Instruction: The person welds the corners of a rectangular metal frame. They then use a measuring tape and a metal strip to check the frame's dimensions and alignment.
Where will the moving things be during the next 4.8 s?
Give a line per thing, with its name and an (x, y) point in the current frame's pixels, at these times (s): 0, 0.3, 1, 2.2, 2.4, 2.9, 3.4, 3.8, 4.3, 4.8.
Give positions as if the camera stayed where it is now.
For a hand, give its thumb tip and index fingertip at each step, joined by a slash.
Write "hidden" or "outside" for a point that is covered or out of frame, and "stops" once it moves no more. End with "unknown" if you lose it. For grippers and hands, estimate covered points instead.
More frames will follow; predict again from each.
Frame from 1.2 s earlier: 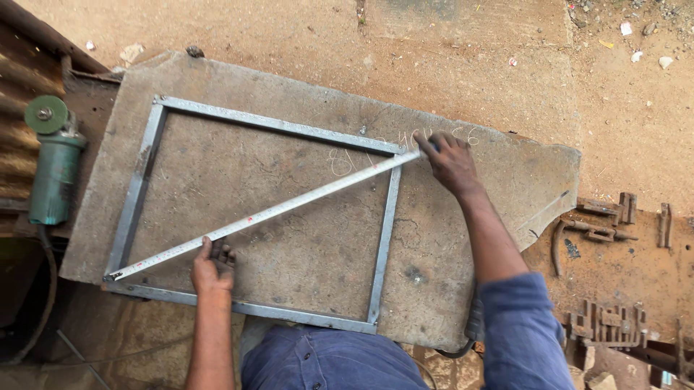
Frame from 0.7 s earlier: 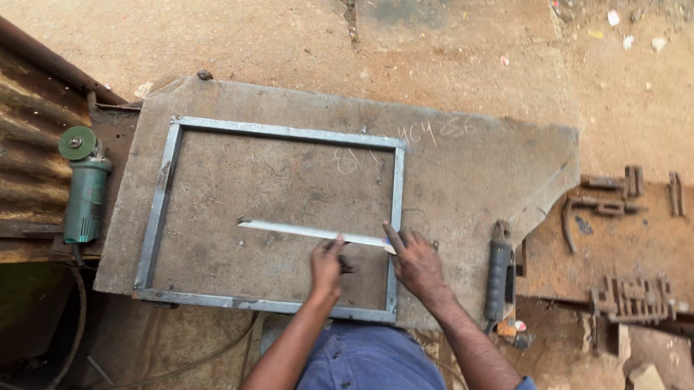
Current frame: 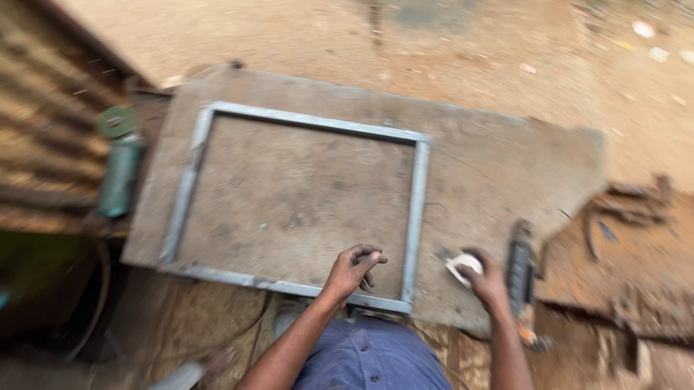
white tape measure: (465, 266) (481, 270) (476, 273) stops
black welding electrode holder with rod: (519, 269) (519, 269) (519, 269) (555, 273) (558, 276) (560, 280) (555, 280) (556, 282) (551, 327) (510, 315)
left hand: (377, 254)/(381, 252) (322, 244)/(328, 242) (337, 234)/(345, 235) (417, 179)/(408, 179) (412, 179)/(400, 179) (406, 161)/(401, 162) (400, 165)/(398, 162) (396, 164)/(392, 159) (393, 155)/(401, 158) (319, 306)/(302, 278)
right hand: (458, 268)/(462, 250) (486, 268)/(491, 251) (537, 270)/(557, 264) (505, 297)/(537, 289) (505, 298)/(536, 291) (499, 300)/(530, 294) (500, 298)/(530, 292) (504, 300)/(531, 292) (496, 348)/(515, 323) (460, 347)/(481, 310)

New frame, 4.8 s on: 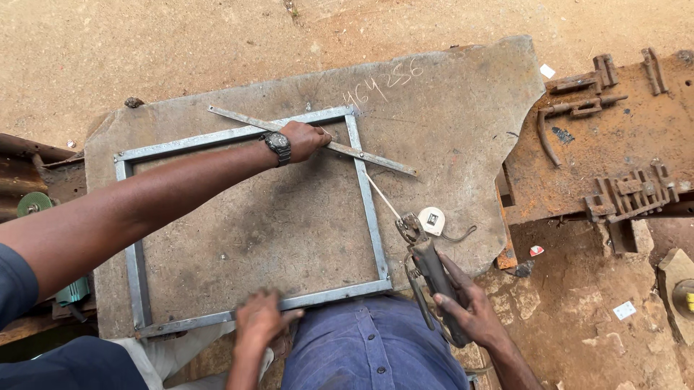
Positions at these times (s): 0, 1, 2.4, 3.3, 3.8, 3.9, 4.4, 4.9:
black welding electrode holder with rod: (429, 265) (422, 259) (424, 258) (418, 253) stops
left hand: (302, 314)/(278, 294) (328, 302)/(313, 288) (275, 320)/(247, 310) (270, 309)/(246, 307) stops
right hand: (437, 298)/(446, 255) (424, 288)/(434, 248) (429, 282)/(437, 242) (424, 282)/(431, 242) stops

